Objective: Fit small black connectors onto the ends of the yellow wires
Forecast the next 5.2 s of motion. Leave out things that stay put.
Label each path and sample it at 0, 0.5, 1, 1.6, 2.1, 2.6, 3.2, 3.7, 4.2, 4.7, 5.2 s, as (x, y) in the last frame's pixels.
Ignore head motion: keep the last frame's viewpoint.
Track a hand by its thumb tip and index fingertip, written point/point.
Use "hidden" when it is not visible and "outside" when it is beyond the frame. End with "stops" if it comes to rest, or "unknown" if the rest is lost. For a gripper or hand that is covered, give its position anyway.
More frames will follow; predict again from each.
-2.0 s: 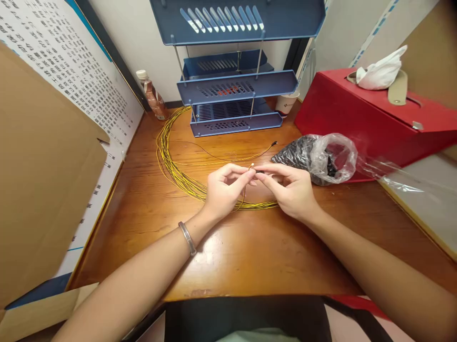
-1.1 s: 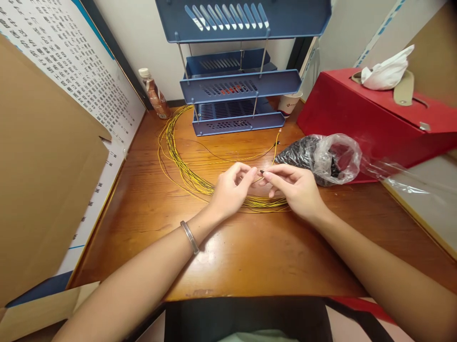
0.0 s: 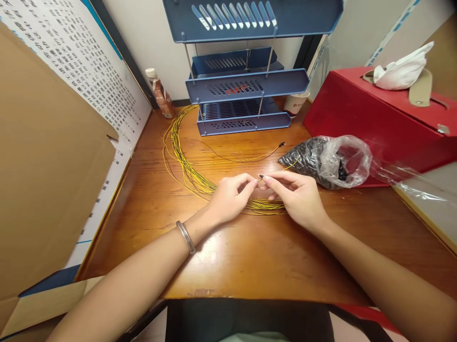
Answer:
small black connector: (261, 176) (266, 169) (257, 174) (266, 164) (254, 177) (255, 177) (288, 153) (255, 178) (254, 178) (289, 151) (258, 175)
yellow and black wire pair: (258, 180) (261, 176) (256, 177) (259, 171) (254, 178) (256, 178) (270, 167) (258, 176) (257, 176) (272, 165) (260, 174)
left hand: (257, 182)/(259, 191) (256, 183)/(255, 194) (255, 181)/(255, 195) (253, 179)/(253, 193) (254, 181)/(254, 195) (255, 181)/(255, 196) (253, 180)/(255, 192) (253, 181)/(253, 195) stops
right hand: (263, 179)/(260, 179) (267, 172)/(265, 171) (259, 178)/(255, 175) (267, 165)/(266, 165) (254, 181)/(251, 179) (256, 180)/(253, 178) (288, 153)/(285, 153) (255, 183)/(251, 179) (256, 182)/(252, 181) (290, 154)/(287, 152) (260, 178)/(256, 176)

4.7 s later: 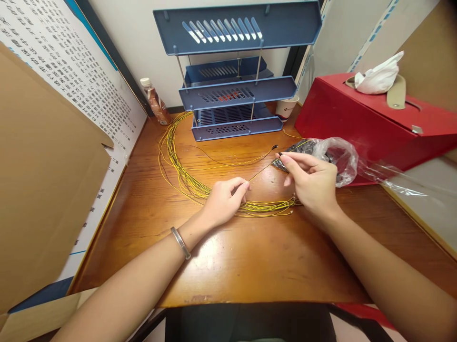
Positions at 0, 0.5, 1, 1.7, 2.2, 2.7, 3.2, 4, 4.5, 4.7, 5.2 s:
small black connector: (280, 154) (252, 179) (254, 176) (269, 163) (253, 180) (257, 175) (262, 170) (256, 176) (255, 178) (254, 176) (251, 181)
yellow and black wire pair: (264, 168) (254, 177) (252, 180) (259, 174) (252, 181) (253, 179) (256, 176) (253, 180) stops
right hand: (281, 156)/(279, 155) (254, 181)/(250, 179) (256, 180)/(252, 176) (268, 166)/(266, 165) (254, 183)/(251, 181) (259, 178)/(255, 175) (263, 172)/(261, 171) (256, 179)/(254, 176) (255, 181)/(253, 177) (257, 178)/(253, 176) (253, 183)/(249, 180)

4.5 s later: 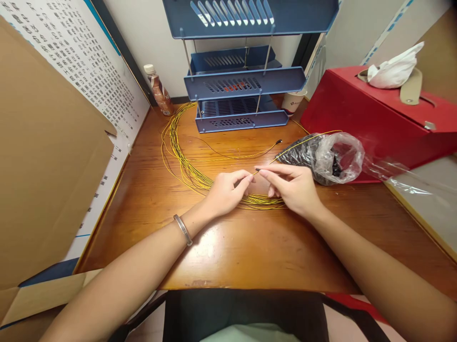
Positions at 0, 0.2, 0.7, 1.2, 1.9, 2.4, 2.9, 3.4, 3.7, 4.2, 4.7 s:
small black connector: (258, 170) (258, 169) (254, 173) (256, 171) (270, 159) (256, 172) (264, 164) (261, 168) (261, 169) (267, 163) (265, 165)
yellow and black wire pair: (256, 173) (256, 171) (255, 172) (256, 171) (262, 165) (256, 172) (257, 166) (256, 171) (256, 172) (260, 169) (259, 169)
left hand: (252, 178)/(250, 192) (252, 177)/(252, 190) (252, 177)/(251, 191) (253, 176)/(257, 185) (251, 173)/(253, 177) (253, 174)/(257, 176) (250, 172)/(250, 170) (250, 171)/(252, 175) stops
right hand: (258, 173)/(256, 170) (261, 171)/(256, 169) (256, 175)/(252, 173) (258, 172)/(255, 173) (271, 162)/(268, 158) (259, 174)/(255, 170) (266, 167)/(262, 165) (264, 172)/(260, 171) (265, 173)/(261, 171) (268, 166)/(267, 166) (268, 168)/(264, 165)

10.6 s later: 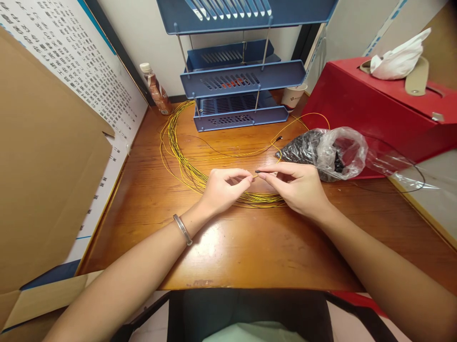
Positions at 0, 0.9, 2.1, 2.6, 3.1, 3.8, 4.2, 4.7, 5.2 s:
left hand: (252, 179)/(256, 182) (252, 179)/(256, 182) (253, 179)/(256, 182) (254, 179)/(257, 183) (253, 179)/(256, 180) (252, 178)/(259, 178) (253, 176)/(256, 178) (259, 176)/(257, 171) (257, 175)/(255, 170)

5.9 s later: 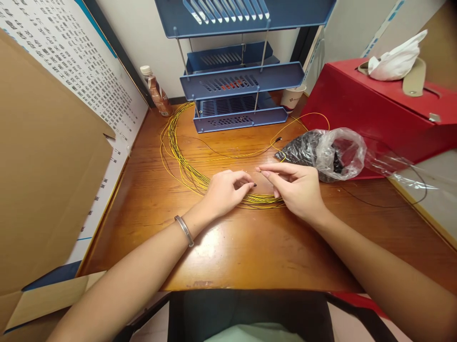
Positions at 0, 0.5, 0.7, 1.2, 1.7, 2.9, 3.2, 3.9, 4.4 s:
left hand: (253, 184)/(253, 186) (259, 181)/(251, 179) (258, 181)/(254, 178) (253, 177)/(252, 178) (251, 175)/(255, 174) (255, 178)/(256, 181) stops
right hand: (264, 172)/(258, 170) (259, 175)/(254, 165) (258, 176)/(257, 157) (256, 176)/(254, 162) (252, 180)/(248, 174) (259, 179)/(259, 181) stops

